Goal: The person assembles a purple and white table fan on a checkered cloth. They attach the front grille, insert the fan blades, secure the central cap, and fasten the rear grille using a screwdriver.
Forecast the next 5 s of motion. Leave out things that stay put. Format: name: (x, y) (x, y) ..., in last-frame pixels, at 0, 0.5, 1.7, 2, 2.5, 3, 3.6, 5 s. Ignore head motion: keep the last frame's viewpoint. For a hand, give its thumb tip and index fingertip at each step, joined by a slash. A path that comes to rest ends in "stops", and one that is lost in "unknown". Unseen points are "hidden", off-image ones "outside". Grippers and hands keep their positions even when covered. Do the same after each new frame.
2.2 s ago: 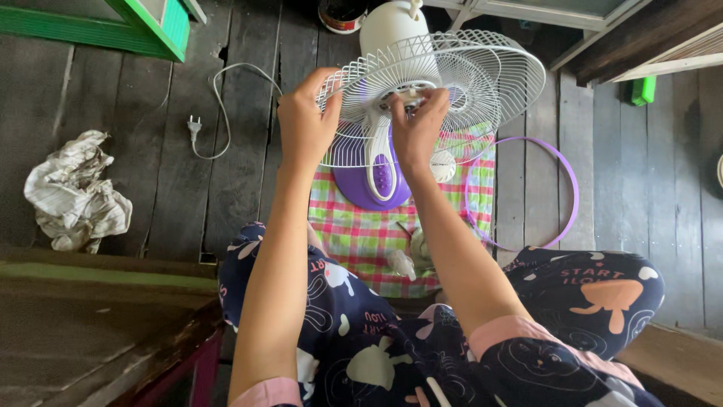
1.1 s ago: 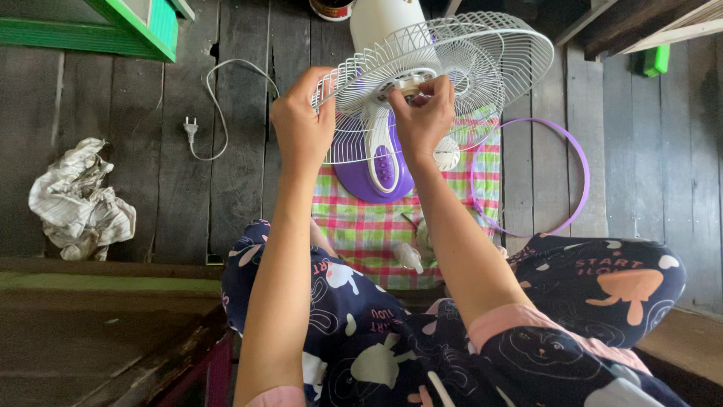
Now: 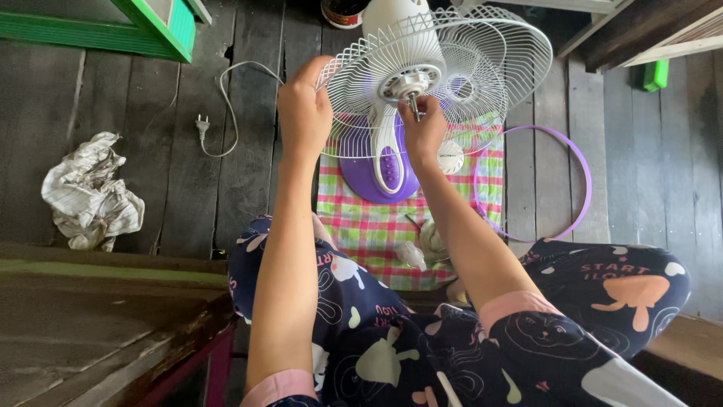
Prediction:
purple and white table fan: (400, 79) (402, 79) (402, 77) (406, 77) (420, 76) (433, 87) stops
white grille lock nut: (411, 87) (412, 90) (411, 94) (413, 92) (430, 87) stops
left hand: (322, 86)/(332, 60) (315, 82)/(331, 51) (354, 67)/(349, 51) (349, 66)/(349, 50) (346, 64)/(341, 58) (323, 123)/(322, 123) (421, 167)/(420, 163) (416, 133)/(393, 137)
right hand: (401, 105)/(418, 104) (406, 108)/(430, 96) (419, 82)/(419, 92) (419, 83)/(419, 94) (429, 107)/(428, 112) (463, 164)/(460, 165) (491, 180)/(489, 181) (475, 152)/(469, 156)

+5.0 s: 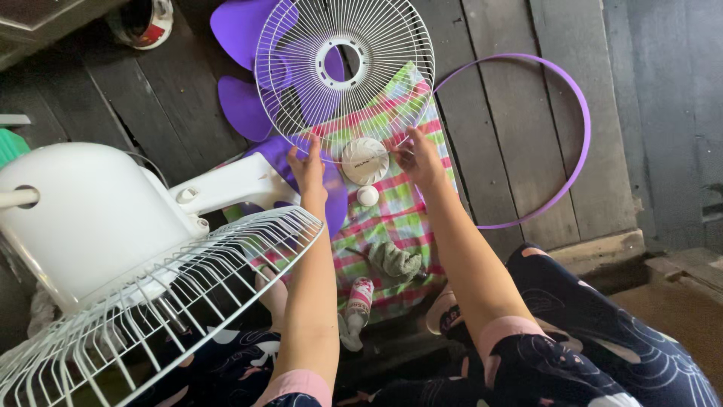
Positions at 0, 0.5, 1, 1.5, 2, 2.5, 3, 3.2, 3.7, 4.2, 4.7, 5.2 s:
purple and white table fan: (152, 260) (152, 260) (152, 260) (152, 260) (152, 260) (152, 260) (152, 260) (152, 260) (152, 260) (152, 260) (170, 261) (168, 277)
round white wire grille with center hole: (342, 63) (432, 54) (478, 72) (486, 71) stops
purple three-blade propeller: (275, 72) (275, 72) (275, 72) (295, 64) (301, 68) (347, 72) (451, 199) (460, 252) outside outside outside outside
left hand: (316, 142)/(298, 148) (361, 138)/(355, 126) (350, 120)/(336, 112) (343, 120)/(309, 111) (345, 116)/(321, 113) (380, 125)/(368, 107) (434, 218)/(434, 193) (417, 242)/(428, 221) (351, 328)/(358, 310) outside outside outside
right hand: (409, 127)/(404, 133) (466, 142)/(460, 143) (510, 157)/(504, 159) (495, 173)/(494, 171) (458, 184)/(456, 181) (443, 168)/(441, 165) (472, 149)/(492, 132) (482, 155)/(495, 141) (471, 270)/(427, 263) (372, 381)/(336, 331) (335, 314)/(327, 286) (315, 336)/(329, 277)

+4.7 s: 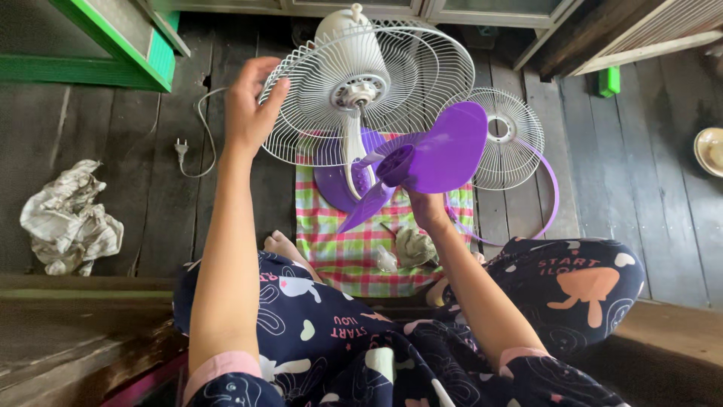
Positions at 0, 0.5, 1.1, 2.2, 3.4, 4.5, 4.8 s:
purple and white table fan: (357, 90) (362, 92) (385, 96) (415, 110) (422, 126) (450, 147) (444, 147)
purple three-blade propeller: (402, 165) (401, 156) (415, 152) (444, 156) (461, 150) (507, 165) (499, 171)
left hand: (286, 80)/(275, 59) (308, 90)/(307, 69) (358, 117)/(349, 93) (422, 159)/(406, 118) (418, 193)/(431, 141) (444, 232)/(459, 186) (425, 229)/(444, 190)
right hand: (411, 180)/(411, 163) (407, 174)/(425, 144) (423, 166)/(443, 140) (455, 178)/(468, 158) (472, 166)/(479, 144) (483, 190)/(474, 184) (460, 199)/(450, 198)

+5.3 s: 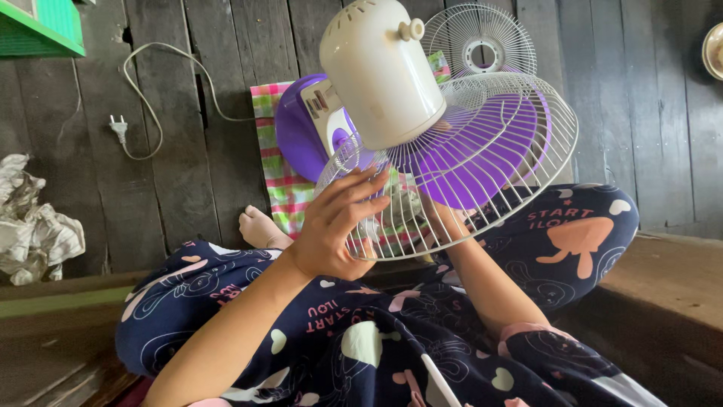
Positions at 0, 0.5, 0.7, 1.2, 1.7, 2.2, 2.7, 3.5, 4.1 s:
purple and white table fan: (401, 127) (371, 70) (341, 60) (310, 71) (289, 79) (262, 69) (289, 62) (281, 64) (281, 64)
purple three-blade propeller: (458, 153) (388, 95) (345, 86) (300, 82) (300, 82) (300, 82) (300, 82) (300, 82) outside
small white blade cap: hidden (386, 140) (386, 140) (386, 140) (386, 140) (386, 140) (386, 140) (379, 139) (371, 155)
left hand: (368, 233)/(383, 200) (293, 118)/(314, 73) (246, 101)/(266, 56) (195, 100)/(199, 73) (176, 133)/(176, 107) (158, 129)/(155, 103) (195, 104)/(191, 74) (295, 133)/(287, 109) (287, 113)/(283, 89)
right hand: (412, 178)/(407, 175) (389, 119)/(402, 88) (375, 115)/(379, 64) (404, 125)/(403, 106) (392, 101)/(432, 47) (369, 71)/(400, 12) (402, 98)/(411, 59) (384, 167)/(378, 144) (388, 165)/(375, 156)

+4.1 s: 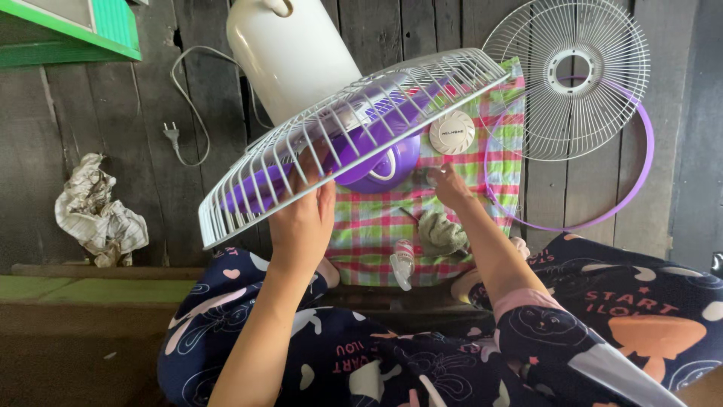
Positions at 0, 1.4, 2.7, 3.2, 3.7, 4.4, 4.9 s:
purple three-blade propeller: (350, 149) (249, 264) (246, 260) (262, 255) (260, 255) (255, 255) (241, 275)
small white blade cap: (425, 175) (330, 205) (328, 208) (339, 196) (334, 197) (328, 198) (325, 199)
left hand: (329, 176)/(325, 152) (320, 169)/(299, 136) (323, 169)/(302, 129) (327, 170)/(307, 129) (326, 169)/(306, 131) (322, 167)/(306, 129) (322, 174)/(300, 136)
right hand: (443, 186)/(429, 173) (355, 179)/(371, 161) (350, 165)/(372, 151) (354, 166)/(377, 152) (345, 167)/(370, 151) (355, 169)/(366, 155) (363, 178)/(365, 162)

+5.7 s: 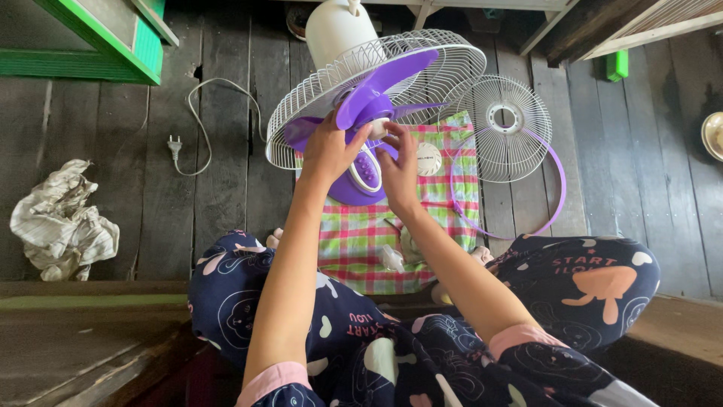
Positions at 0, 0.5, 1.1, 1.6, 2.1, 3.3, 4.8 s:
left hand: (367, 125)/(354, 106) (365, 123)/(354, 101) (357, 119)/(353, 105) (356, 120)/(352, 109) (353, 120)/(349, 115) stops
right hand: (380, 151)/(386, 125) (379, 149)/(384, 128) (382, 130)/(388, 128) (389, 129)/(388, 130) (383, 130)/(387, 130) (391, 134)/(399, 125) (381, 130)/(388, 121)

